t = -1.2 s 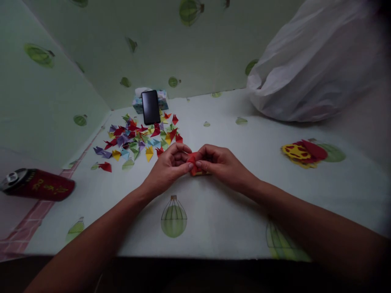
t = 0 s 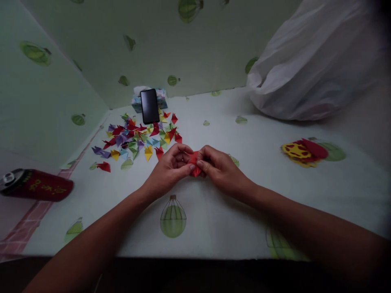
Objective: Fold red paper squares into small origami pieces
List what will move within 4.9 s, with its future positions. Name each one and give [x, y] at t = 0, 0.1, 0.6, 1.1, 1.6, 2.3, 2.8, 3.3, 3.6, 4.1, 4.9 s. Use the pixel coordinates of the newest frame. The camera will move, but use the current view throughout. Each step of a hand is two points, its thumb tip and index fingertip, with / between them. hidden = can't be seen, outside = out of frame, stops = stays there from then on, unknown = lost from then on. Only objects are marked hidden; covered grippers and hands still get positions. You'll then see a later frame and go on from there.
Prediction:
right hand: [196, 161]/[201, 166] [198, 161]/[201, 165] [195, 161]/[197, 163] [198, 163]/[200, 166] [200, 162]/[201, 165] [199, 160]/[202, 163] [198, 160]/[201, 163] [199, 158]/[203, 161] [196, 158]/[201, 161] [197, 160]/[202, 163] [199, 156]/[203, 158]

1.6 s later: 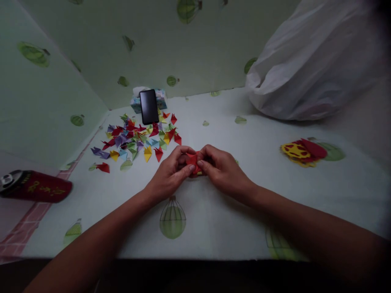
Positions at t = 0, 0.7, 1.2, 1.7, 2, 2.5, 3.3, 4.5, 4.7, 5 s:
left hand: [198, 166]/[195, 156] [201, 170]/[195, 156] [199, 167]/[194, 156] [197, 165]/[192, 154] [193, 162]/[191, 159] [193, 164]/[193, 162] [194, 163]/[189, 161] [197, 162]/[193, 163] [197, 161]/[193, 165] [196, 160]/[190, 166]

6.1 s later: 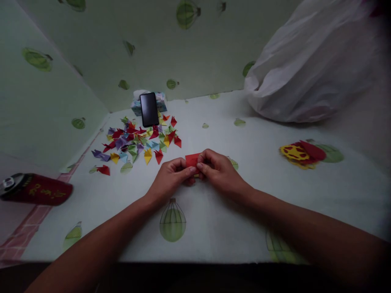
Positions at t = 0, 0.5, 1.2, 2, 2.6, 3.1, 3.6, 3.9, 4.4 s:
left hand: [199, 167]/[189, 173] [195, 164]/[191, 171] [196, 164]/[193, 174] [197, 166]/[192, 176] [200, 168]/[191, 177] [196, 166]/[188, 175] [193, 160]/[193, 169] stops

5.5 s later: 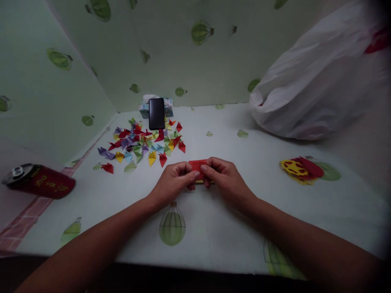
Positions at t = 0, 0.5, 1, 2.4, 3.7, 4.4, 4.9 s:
left hand: [201, 172]/[194, 180] [195, 163]/[193, 172] [195, 164]/[192, 171] [198, 171]/[194, 174] [198, 173]/[195, 177] [199, 172]/[196, 179] [194, 165]/[192, 173]
right hand: [199, 165]/[204, 174] [202, 163]/[207, 170] [197, 169]/[203, 175] [198, 167]/[201, 178] [195, 168]/[200, 182] [196, 170]/[203, 182] [195, 171]/[199, 181]

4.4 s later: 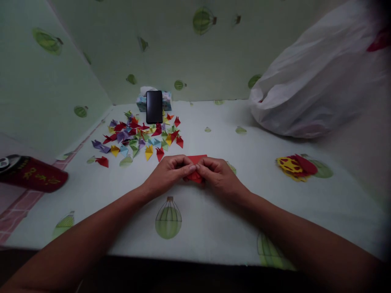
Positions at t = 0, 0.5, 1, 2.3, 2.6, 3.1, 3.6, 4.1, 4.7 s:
folded red origami paper: [195, 173] [193, 168] [196, 164] [194, 166] [195, 166] [196, 169] [196, 171] [197, 176] [199, 167]
left hand: [197, 167]/[193, 173] [192, 160]/[189, 168] [196, 160]/[194, 168] [196, 162]/[192, 170] [197, 165]/[193, 171] [199, 168]/[195, 173] [198, 171]/[193, 175] [198, 178]/[193, 180] [200, 168]/[196, 176]

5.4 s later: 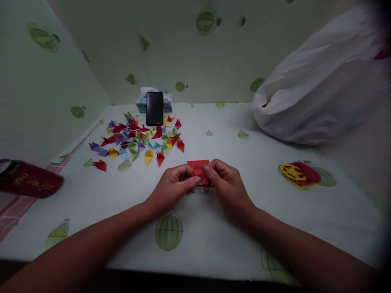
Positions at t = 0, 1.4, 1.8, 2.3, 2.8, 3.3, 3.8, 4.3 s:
folded red origami paper: [201, 173] [205, 165] [207, 164] [209, 162] [209, 162] [208, 162] [209, 164] [210, 160]
left hand: [203, 178]/[195, 185] [225, 226]/[240, 202] [224, 228]/[240, 197] [226, 241]/[250, 208] [224, 231]/[248, 207] [225, 232]/[240, 193] [228, 242]/[240, 193] [233, 261]/[257, 217]
right hand: [204, 165]/[207, 179] [207, 161]/[211, 171] [210, 159]/[213, 169] [213, 156]/[215, 166] [213, 158]/[215, 167] [213, 159]/[215, 168] [214, 160]/[215, 169] [215, 156]/[215, 164]

